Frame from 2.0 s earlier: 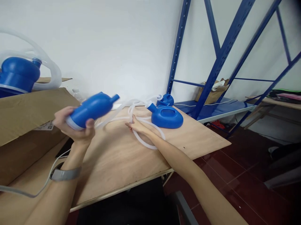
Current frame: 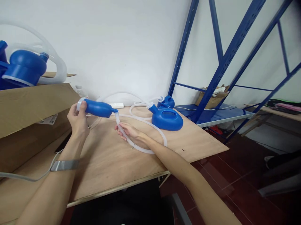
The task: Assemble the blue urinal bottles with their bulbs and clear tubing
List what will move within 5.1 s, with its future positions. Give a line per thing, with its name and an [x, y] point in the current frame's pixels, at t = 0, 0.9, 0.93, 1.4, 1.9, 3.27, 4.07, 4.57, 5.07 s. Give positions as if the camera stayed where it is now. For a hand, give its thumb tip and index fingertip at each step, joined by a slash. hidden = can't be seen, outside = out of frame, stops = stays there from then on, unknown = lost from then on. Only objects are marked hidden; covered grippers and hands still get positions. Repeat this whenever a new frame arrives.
small blue bulb with handle: [97, 109] [94, 114] [95, 114] [99, 116] [101, 112] [95, 113] [91, 114] [89, 113] [87, 112]
long clear corrugated tube: [145, 122] [147, 122] [147, 122] [149, 123] [149, 123] [139, 99] [137, 98] [138, 95] [137, 95]
left hand: [85, 100]/[84, 105] [85, 101]/[80, 106] [85, 101]/[80, 106] [89, 104]/[86, 108] [89, 102]/[89, 103] [84, 101]/[88, 105] [77, 101]/[84, 107] unknown
right hand: [120, 122]/[115, 128] [118, 119]/[116, 122] [118, 119]/[116, 122] [120, 118]/[118, 124] [123, 112]/[120, 119] [119, 113]/[124, 112] [115, 114]/[121, 113] [114, 115]/[120, 115] [129, 125]/[124, 105]

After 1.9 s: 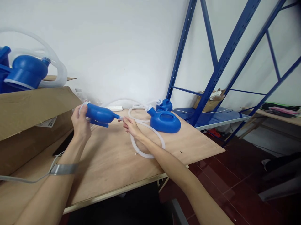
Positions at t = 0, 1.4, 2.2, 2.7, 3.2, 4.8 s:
small blue bulb with handle: [100, 114] [95, 115] [90, 117] [88, 116] [86, 115] [88, 116]
long clear corrugated tube: [148, 126] [138, 102] [136, 101] [137, 99] [135, 98] [135, 123]
left hand: [88, 105]/[88, 106] [83, 104]/[87, 108] [77, 104]/[83, 110] unknown
right hand: [122, 115]/[119, 122] [118, 116]/[123, 115] [114, 117]/[120, 116] [113, 118]/[119, 117] [128, 127]/[123, 108] [151, 112]/[150, 109]

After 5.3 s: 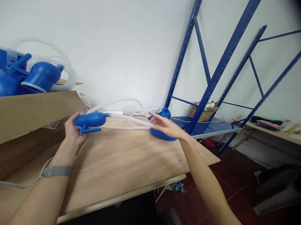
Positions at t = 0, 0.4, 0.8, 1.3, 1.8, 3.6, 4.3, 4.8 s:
small blue bulb with handle: [91, 120] [95, 121] [101, 122] [111, 122] hidden [110, 121] [104, 123] [106, 125]
long clear corrugated tube: [134, 128] [133, 128] [155, 127] [135, 131] [133, 130] [132, 131] stops
right hand: [152, 126]/[147, 113] [139, 123]/[134, 117] [122, 122]/[125, 117] [128, 123]/[135, 118] [127, 125]/[134, 120] [124, 120]/[128, 121] [129, 120]/[122, 120] [128, 120]/[127, 121]

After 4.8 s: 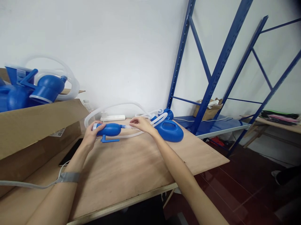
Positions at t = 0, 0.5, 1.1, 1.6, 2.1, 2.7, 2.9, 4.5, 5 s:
left hand: [105, 124]/[102, 125] [100, 122]/[99, 124] [101, 123]/[98, 125] [97, 121]/[95, 124] [99, 122]/[97, 123] stops
right hand: [130, 124]/[129, 125] [121, 123]/[128, 130] [127, 125]/[126, 122] [127, 121]/[128, 115] [126, 121]/[129, 122] [123, 119]/[124, 117] [119, 119]/[120, 118] [120, 119]/[120, 120] [119, 121]/[121, 123]

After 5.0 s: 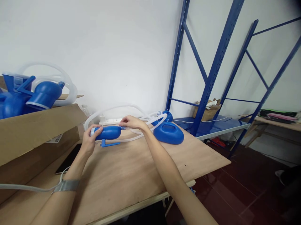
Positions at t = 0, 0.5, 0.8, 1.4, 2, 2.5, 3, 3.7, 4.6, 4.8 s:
small blue bulb with handle: [108, 133] [107, 132] [108, 133] [109, 132] [108, 133] [108, 134] [107, 132] [105, 131] [102, 129] [114, 129]
long clear corrugated tube: [135, 138] [134, 138] [134, 139] [133, 139] [134, 138] [134, 139] [132, 139] [129, 140] [129, 140] [145, 134]
left hand: [103, 127]/[101, 128] [101, 127]/[99, 129] [102, 128]/[99, 130] [103, 127]/[100, 129] [103, 128]/[100, 128] [104, 128]/[101, 128] [102, 127]/[99, 128] [99, 125]/[97, 128] [95, 124]/[97, 126] [107, 126]/[112, 128]
right hand: [118, 124]/[119, 127] [117, 125]/[116, 124] [118, 124]/[117, 125] [119, 123]/[117, 124] [119, 126]/[117, 128] [117, 127]/[120, 131] [118, 124]/[118, 126] [115, 124]/[116, 124] [119, 124]/[115, 120] [118, 134]/[122, 124]

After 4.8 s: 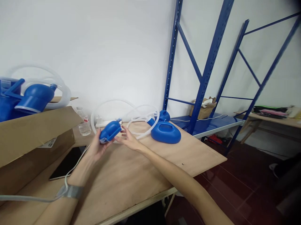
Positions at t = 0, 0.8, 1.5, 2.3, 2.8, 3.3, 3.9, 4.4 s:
small blue bulb with handle: [110, 131] [128, 142] [127, 143] [127, 142] [126, 148] stops
left hand: [103, 128]/[109, 130] [122, 133]/[120, 135] [118, 136]/[117, 139] [118, 135]/[120, 139] [119, 134]/[117, 142] [118, 136]/[117, 143] [120, 134]/[118, 143] [122, 134]/[119, 143]
right hand: [115, 136]/[118, 126] [129, 150]/[127, 134] [128, 153]/[127, 135] [125, 152]/[128, 135] [124, 153]/[123, 142] [124, 153]/[119, 146] [125, 150]/[122, 144] [126, 149]/[124, 149]

